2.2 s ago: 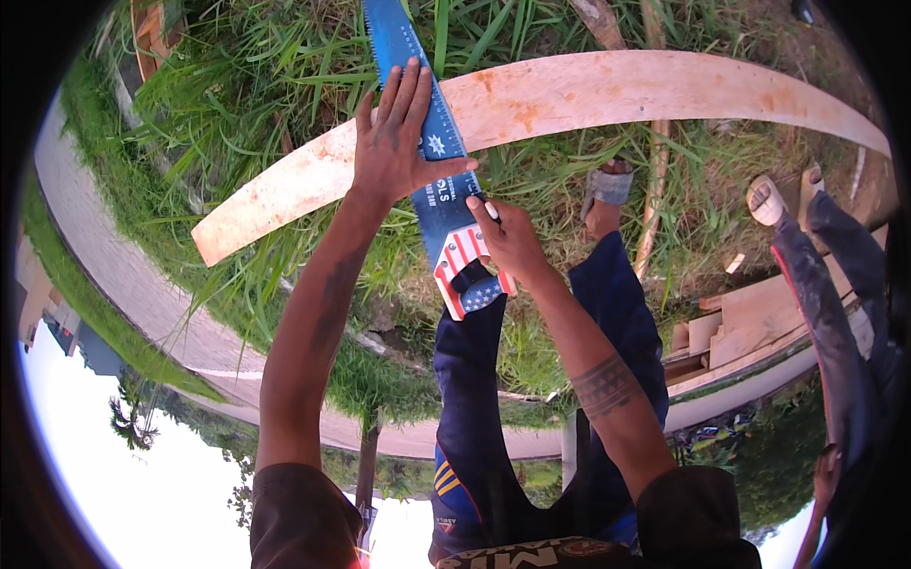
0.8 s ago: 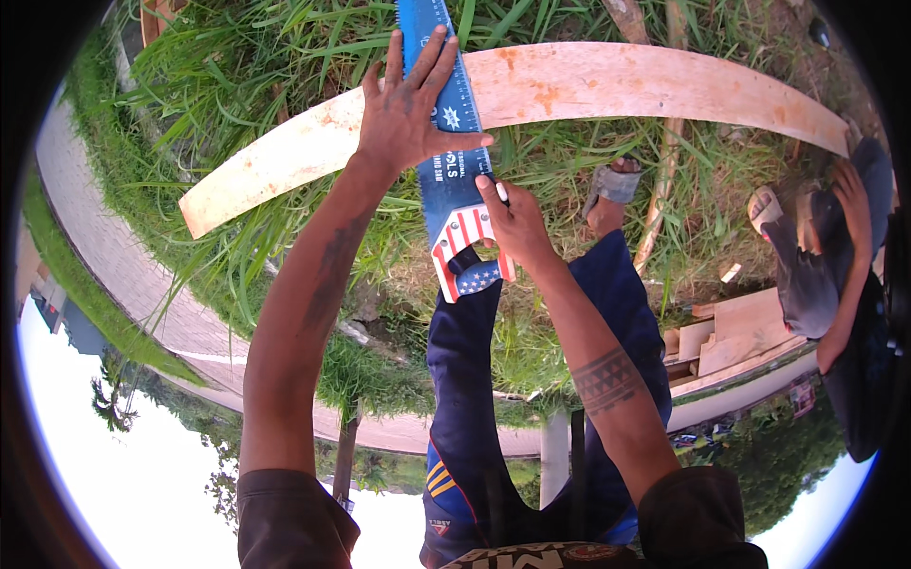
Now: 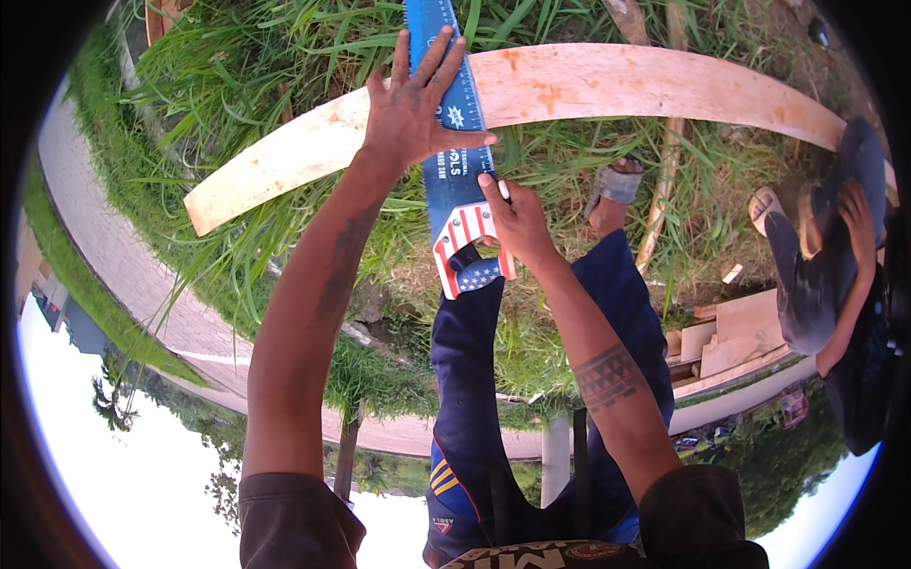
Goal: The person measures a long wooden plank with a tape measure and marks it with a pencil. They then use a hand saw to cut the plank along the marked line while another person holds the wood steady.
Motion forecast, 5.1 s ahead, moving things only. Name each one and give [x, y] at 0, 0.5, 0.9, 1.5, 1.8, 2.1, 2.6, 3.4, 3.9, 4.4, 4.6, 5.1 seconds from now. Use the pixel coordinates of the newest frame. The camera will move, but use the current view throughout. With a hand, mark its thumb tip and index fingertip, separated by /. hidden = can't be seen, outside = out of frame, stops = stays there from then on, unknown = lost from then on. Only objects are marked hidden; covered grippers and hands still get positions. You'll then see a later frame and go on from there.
black marker pen with white cap: [501, 186] [501, 185] [502, 185] [497, 185] [491, 184] [492, 184] [589, 165] [515, 84] [492, 28] [509, 82] [519, 84] [519, 103]
left hand: [488, 142]/[461, 41] [487, 143]/[461, 41] [487, 143]/[463, 42] [485, 143]/[461, 42] [482, 142]/[459, 41] [483, 144]/[459, 43] [477, 155]/[461, 43] stops
right hand: [482, 176]/[483, 208] [481, 177]/[482, 207] [482, 176]/[483, 207] [478, 177]/[481, 208] [474, 180]/[479, 206] [475, 179]/[480, 207] [584, 128]/[554, 162] [487, 74]/[503, 98] [468, 24]/[485, 41] [474, 76]/[492, 74] [485, 75]/[502, 79] [490, 88]/[508, 93]

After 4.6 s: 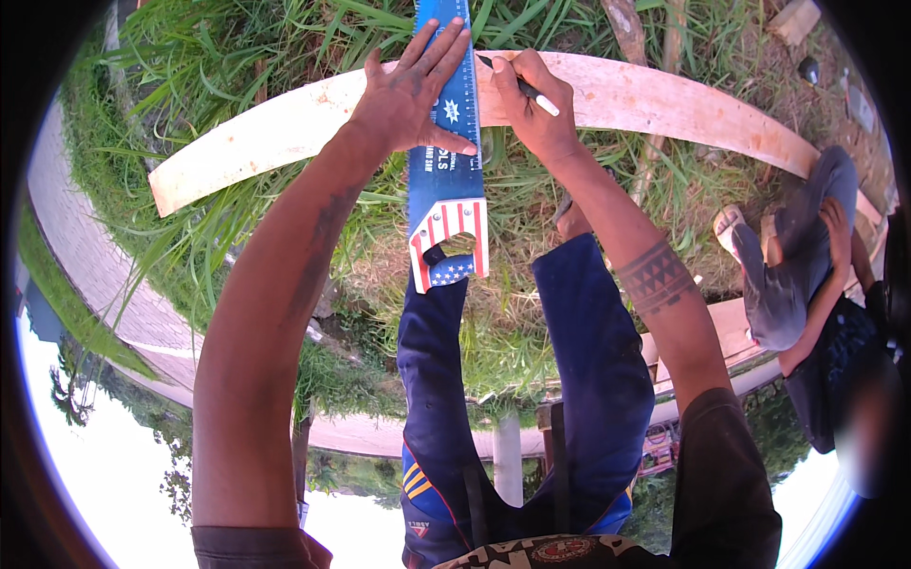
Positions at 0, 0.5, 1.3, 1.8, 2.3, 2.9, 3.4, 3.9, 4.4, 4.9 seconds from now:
blue hand saw with stars-and-stripes handle: [447, 124] [448, 123] [449, 124] [449, 125] [450, 124] [448, 125] [450, 123] [451, 121] [441, 117] [429, 120]
black marker pen with white cap: [521, 85] [513, 106] [503, 45] [509, 150] [502, 86] [511, 94] [521, 123] [525, 10] [767, 157] [772, 144]
right hand: [489, 72]/[505, 78] [491, 86]/[508, 93] [495, 22]/[503, 39] [479, 119]/[500, 130] [471, 56]/[494, 66] [486, 66]/[508, 80] [499, 95]/[518, 113] [488, 3]/[493, 24] [731, 135]/[751, 136] [756, 149]/[760, 148]

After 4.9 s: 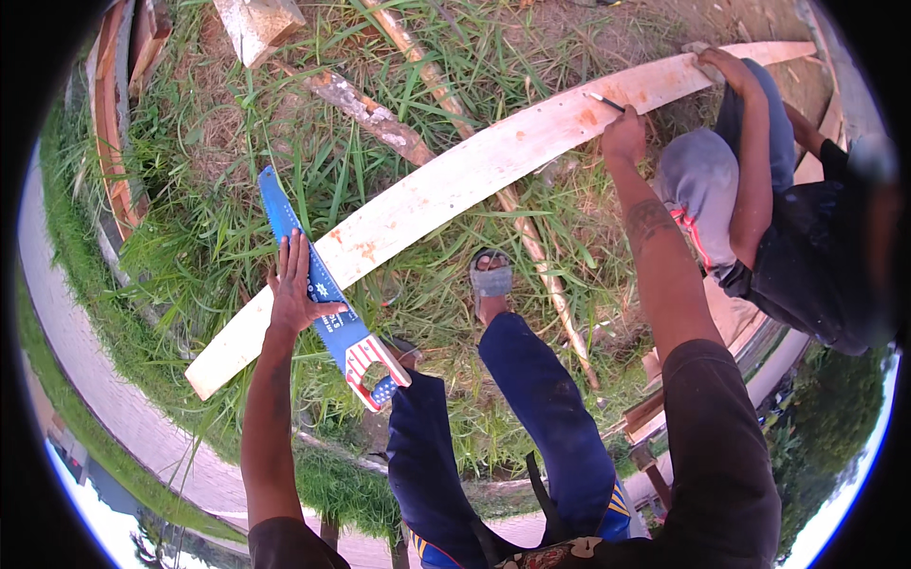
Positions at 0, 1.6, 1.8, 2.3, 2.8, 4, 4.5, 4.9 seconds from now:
blue hand saw with stars-and-stripes handle: [326, 293] [383, 306] [381, 306] [380, 300] [390, 302] [387, 301] [387, 310] [390, 310]
black marker pen with white cap: [609, 104] [655, 98] stops
left hand: [347, 317]/[300, 237] [342, 259]/[317, 247] [340, 256]/[315, 244] [341, 256]/[316, 246] [342, 252]/[317, 242] [343, 249]/[313, 232] [340, 249]/[313, 232] [340, 249]/[305, 230]
right hand: [618, 116]/[623, 111] [421, 390]/[422, 386] [425, 393]/[426, 390] [419, 388]/[420, 384] [426, 385]/[426, 383] [424, 381]/[424, 378] [422, 390]/[424, 386] [424, 390]/[424, 386]

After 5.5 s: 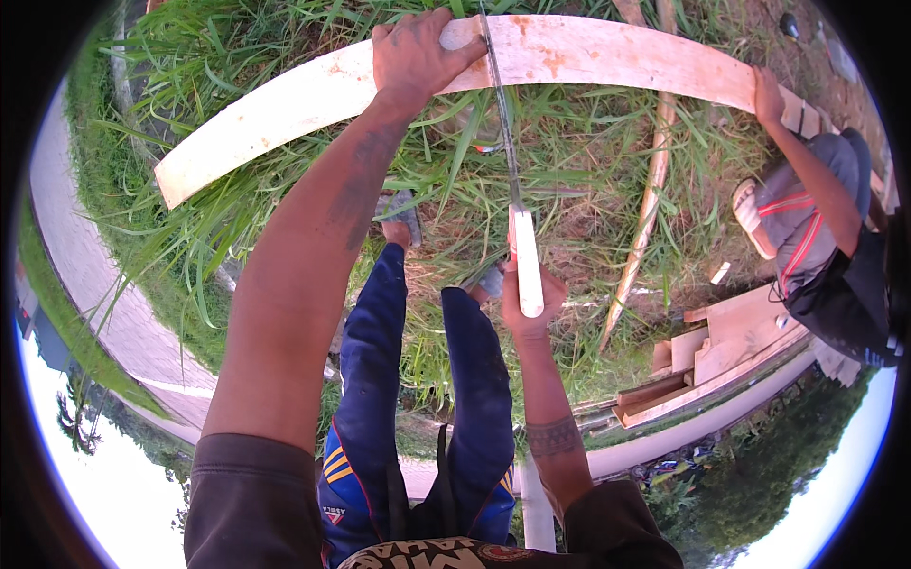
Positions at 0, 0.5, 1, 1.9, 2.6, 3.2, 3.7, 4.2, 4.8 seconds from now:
blue hand saw with stars-and-stripes handle: [508, 145] [518, 145] [515, 153] [518, 133] [517, 126] [520, 149] [533, 208] [524, 175] [513, 111]
left hand: [482, 47]/[442, 20] [488, 47]/[448, 25] [486, 47]/[443, 20] [477, 37]/[443, 26] [461, 19]/[445, 29] stops
right hand: [509, 266]/[512, 263] [513, 271]/[514, 269] [512, 272]/[514, 273] [522, 267]/[521, 262] [526, 270]/[526, 264] [528, 282]/[527, 274] [535, 319]/[533, 318] [533, 304]/[529, 300] [516, 243]/[513, 262]

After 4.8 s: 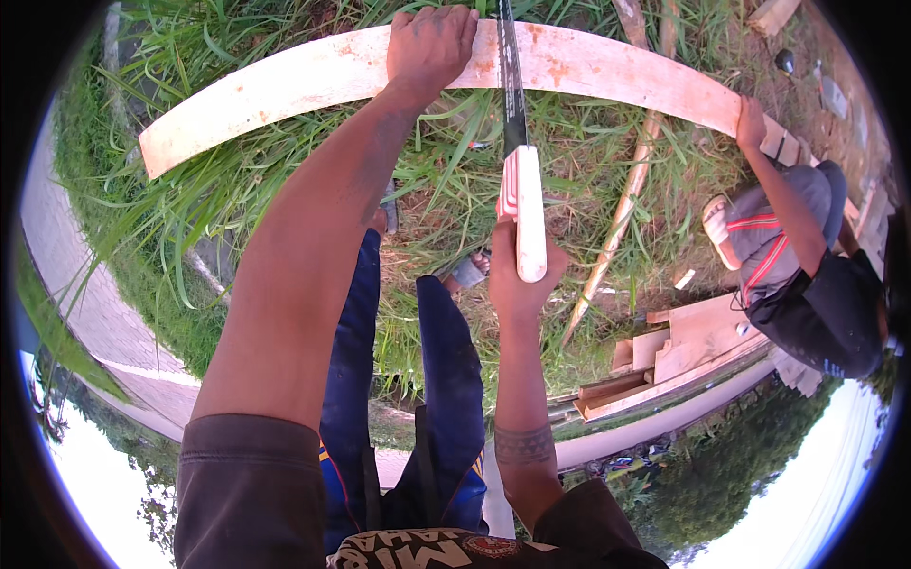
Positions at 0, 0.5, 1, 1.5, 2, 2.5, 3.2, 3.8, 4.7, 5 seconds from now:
blue hand saw with stars-and-stripes handle: [514, 111] [517, 118] [517, 152] [516, 175] [514, 182] [514, 183] [522, 119] [521, 156] [520, 73] [524, 203]
right hand: [506, 233]/[501, 251] [511, 232]/[507, 253] [511, 279]/[508, 291] [512, 289]/[511, 302] [510, 308]/[508, 312] [506, 314]/[504, 317] [521, 258]/[518, 274] [513, 286]/[510, 289] [513, 184]/[509, 209] [511, 327]/[504, 332]

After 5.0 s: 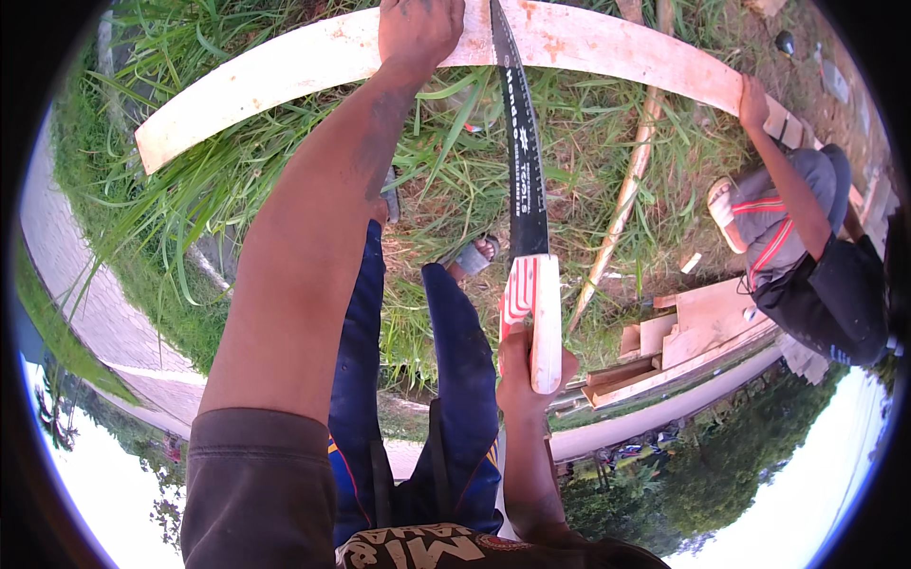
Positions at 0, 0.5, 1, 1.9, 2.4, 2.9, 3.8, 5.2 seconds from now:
blue hand saw with stars-and-stripes handle: [527, 188] [518, 204] [520, 196] [517, 191] [514, 182] [521, 184] [520, 103] [520, 126]
left hand: outside/[445, 2] [455, 2]/[441, 6] outside/[444, 2] outside/[445, 3] outside outside outside outside/[421, 0]
right hand: [514, 315]/[507, 321] [510, 345]/[508, 337] [518, 331]/[515, 337] [505, 306]/[504, 305] [505, 307]/[504, 311] [512, 301]/[511, 300] [502, 225]/[502, 232] [508, 257]/[510, 264]

